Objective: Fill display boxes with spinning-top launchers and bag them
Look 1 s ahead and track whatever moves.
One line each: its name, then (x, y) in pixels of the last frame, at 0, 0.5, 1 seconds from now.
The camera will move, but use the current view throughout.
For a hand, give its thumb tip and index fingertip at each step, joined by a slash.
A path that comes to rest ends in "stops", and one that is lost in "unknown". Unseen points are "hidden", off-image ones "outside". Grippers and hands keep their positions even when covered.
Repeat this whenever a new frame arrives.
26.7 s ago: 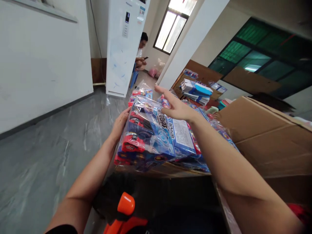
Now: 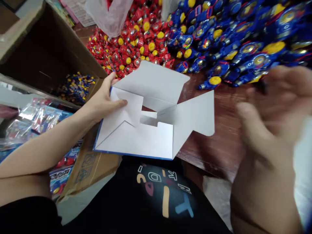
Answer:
blue and white cardboard display box: (144, 120) (139, 130) (138, 125)
left hand: (125, 103)/(117, 73) (123, 96)/(124, 75) (125, 159)/(122, 151)

